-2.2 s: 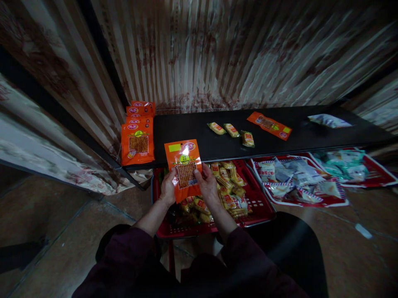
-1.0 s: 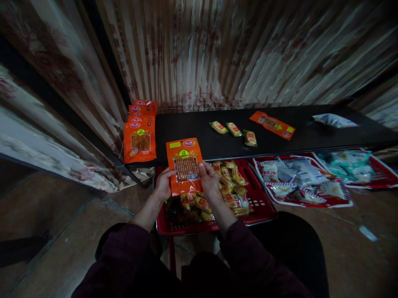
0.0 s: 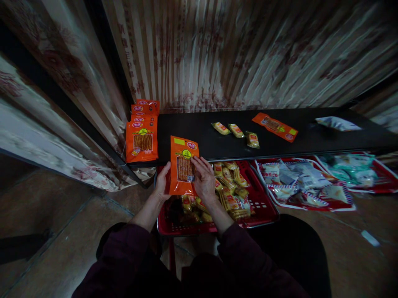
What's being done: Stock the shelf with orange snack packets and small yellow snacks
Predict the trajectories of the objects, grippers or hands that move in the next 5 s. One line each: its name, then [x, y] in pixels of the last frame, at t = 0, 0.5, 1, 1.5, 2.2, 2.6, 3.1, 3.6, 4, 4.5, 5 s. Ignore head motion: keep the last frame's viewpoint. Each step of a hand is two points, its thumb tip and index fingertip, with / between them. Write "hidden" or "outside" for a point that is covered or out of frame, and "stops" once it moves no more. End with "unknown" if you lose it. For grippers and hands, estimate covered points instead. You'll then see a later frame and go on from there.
orange snack packet: [184, 166] [185, 162] [190, 168] [191, 168] [187, 168] [183, 168] [175, 162] [168, 154] [159, 148] [149, 143] [148, 140]
left hand: [172, 163]/[182, 162] [186, 174]/[184, 164] [189, 174]/[187, 162] [191, 173]/[187, 162] [183, 170]/[180, 160] [176, 165]/[169, 154] [165, 161]/[165, 158] [160, 160]/[161, 161] [150, 154]/[152, 154] [142, 149]/[144, 149] [139, 149]/[137, 144]

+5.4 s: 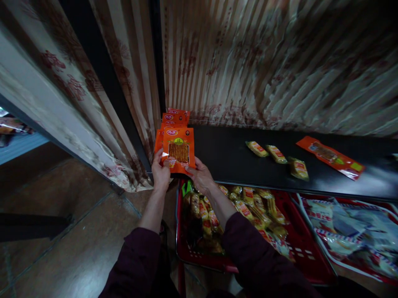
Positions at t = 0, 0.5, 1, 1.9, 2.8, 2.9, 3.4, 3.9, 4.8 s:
orange snack packet: [178, 150] [175, 148] [173, 148] [172, 149] stops
left hand: [167, 160]/[164, 149] [164, 160]/[162, 148] [162, 161]/[162, 150] [165, 158]/[160, 151] [176, 158]/[170, 149] [176, 158]/[170, 149] [178, 159]/[169, 148] [179, 160]/[170, 148] [208, 217]/[208, 204]
right hand: [184, 168]/[187, 156] [180, 164]/[183, 154] [178, 163]/[179, 155] [181, 163]/[185, 156] [185, 158]/[189, 147] [183, 154]/[185, 143] [171, 143]/[173, 136] [177, 141]/[177, 131] [229, 210]/[223, 199]

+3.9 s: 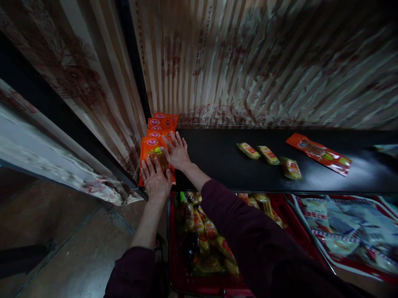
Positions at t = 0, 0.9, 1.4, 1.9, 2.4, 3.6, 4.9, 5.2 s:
small yellow wrapped snack: hidden hidden hidden hidden hidden [234, 222] [234, 214] [239, 212]
left hand: [166, 171]/[156, 158] [203, 231]/[202, 215] [197, 251]/[202, 220] [200, 241]/[205, 222] [224, 230]/[216, 217] [234, 228]/[228, 215] [232, 209]/[227, 206] [235, 207]/[234, 204]
right hand: [162, 149]/[163, 138] [224, 222]/[217, 209] [231, 257]/[222, 228] [240, 242]/[237, 217] [243, 230]/[242, 214] [248, 227]/[241, 224] [247, 218]/[240, 206] [251, 213]/[244, 205]

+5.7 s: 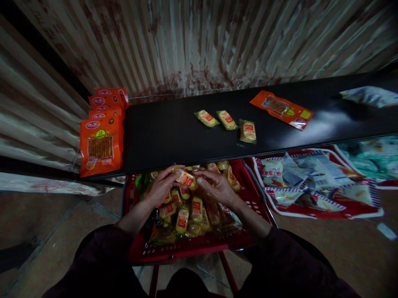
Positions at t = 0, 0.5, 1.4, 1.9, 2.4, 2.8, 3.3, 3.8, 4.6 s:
small yellow wrapped snack: [185, 178] [186, 169] [185, 165] [182, 159] [175, 156] [170, 154] [167, 155] [163, 154] [150, 149]
left hand: [181, 173]/[185, 169] [181, 161]/[187, 160] [179, 154]/[180, 154] [177, 154]/[170, 148] [172, 156]/[171, 151] [166, 156]/[168, 151] [161, 155]/[166, 154] [164, 156]/[163, 153] [148, 151]/[149, 148]
right hand: [197, 180]/[192, 176] [195, 174]/[188, 167] [193, 175]/[188, 160] [191, 170]/[188, 157] [178, 170]/[179, 152] [171, 172]/[170, 153] [167, 174]/[165, 155] [165, 173]/[165, 151] [153, 163]/[149, 149]

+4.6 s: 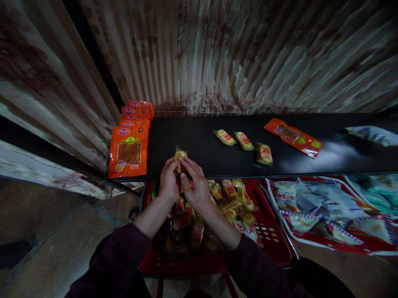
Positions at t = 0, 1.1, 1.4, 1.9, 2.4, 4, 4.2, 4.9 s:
small yellow wrapped snack: [180, 160] [171, 159] [167, 158] [166, 154] [165, 148] [163, 137] [163, 134] [163, 131]
left hand: [179, 162]/[177, 159] [171, 163]/[170, 155] [168, 160]/[167, 152] [166, 158]/[164, 149] [164, 153]/[163, 144] [164, 138]/[162, 132] [165, 136]/[163, 130] [165, 132]/[163, 125]
right hand: [183, 174]/[179, 160] [172, 170]/[172, 159] [169, 167]/[168, 157] [168, 162]/[168, 153] [168, 157]/[168, 147] [168, 144]/[166, 136] [169, 142]/[165, 133] [168, 137]/[165, 129]

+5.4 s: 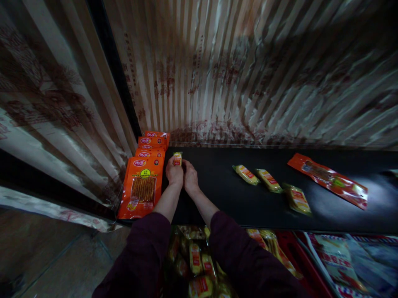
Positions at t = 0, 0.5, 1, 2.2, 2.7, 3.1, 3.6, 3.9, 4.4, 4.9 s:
small yellow wrapped snack: [177, 161] [177, 159] [176, 156] [176, 148] [175, 146] stops
left hand: [179, 163]/[177, 156] [177, 161]/[176, 155] [177, 158]/[175, 153] [176, 154]/[175, 148] stops
right hand: [182, 169]/[179, 161] [182, 167]/[180, 163] [182, 164]/[179, 162] [182, 155]/[180, 154] [182, 153]/[179, 153] [181, 154]/[178, 152] [181, 152]/[179, 152] [177, 155]/[176, 151] [177, 155]/[176, 150] [177, 154]/[177, 148]

